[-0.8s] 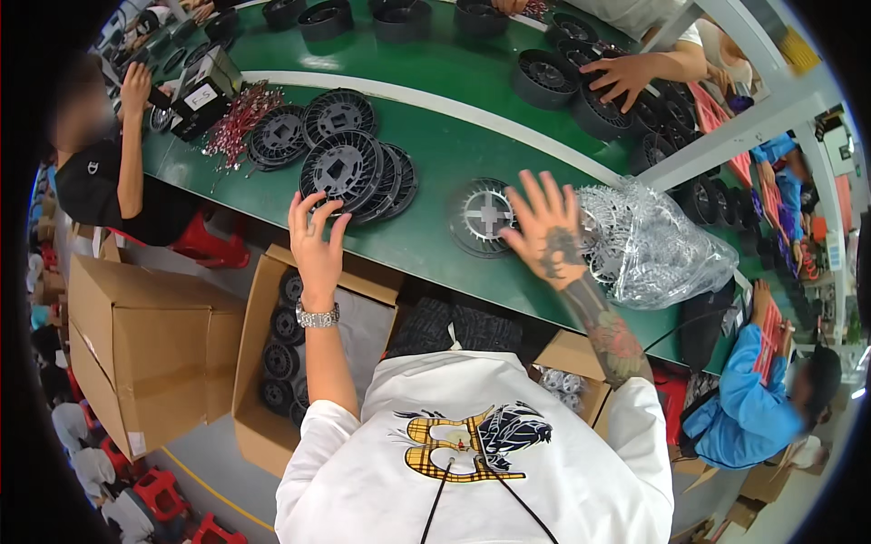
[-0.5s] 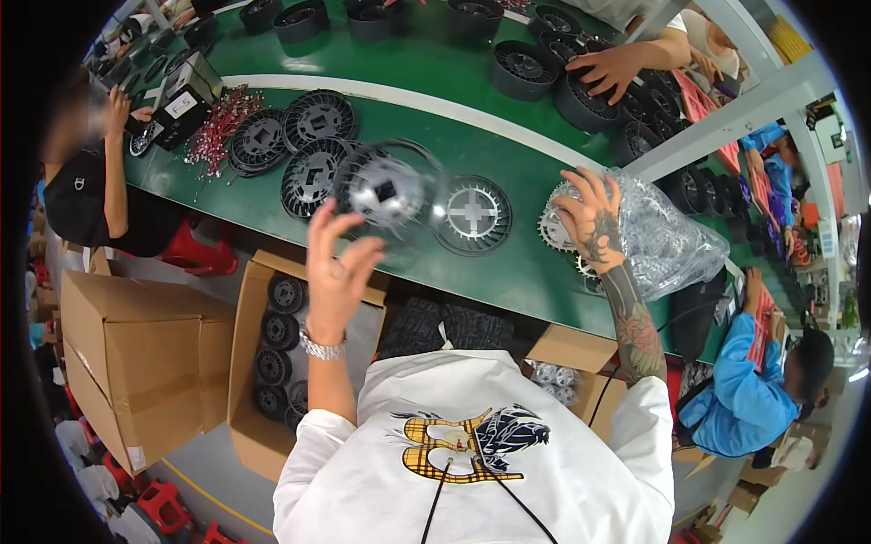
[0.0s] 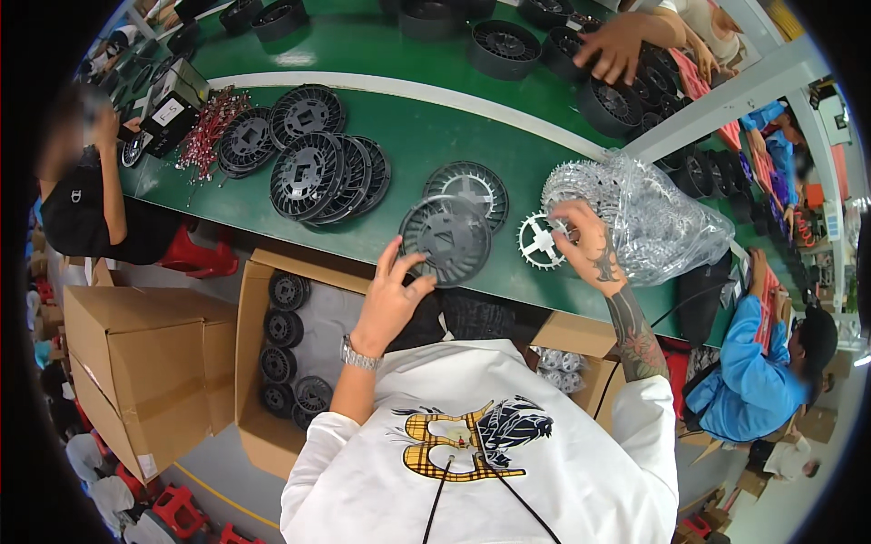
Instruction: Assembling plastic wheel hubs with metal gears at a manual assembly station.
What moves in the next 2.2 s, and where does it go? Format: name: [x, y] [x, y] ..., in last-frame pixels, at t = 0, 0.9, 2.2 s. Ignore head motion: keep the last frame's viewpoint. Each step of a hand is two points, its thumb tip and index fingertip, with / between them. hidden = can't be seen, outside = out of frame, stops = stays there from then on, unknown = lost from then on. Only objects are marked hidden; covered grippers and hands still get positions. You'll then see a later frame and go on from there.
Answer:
black spoked plastic wheel hub: [445, 241] [474, 255] [474, 269]
silver cross-spoked gear: [543, 241] [545, 258] [479, 267]
left hand: [428, 289]/[434, 282] [437, 286]/[447, 274] [454, 310]/[445, 286]
right hand: [556, 236]/[552, 216] [566, 262]/[563, 248] [499, 272]/[494, 259]

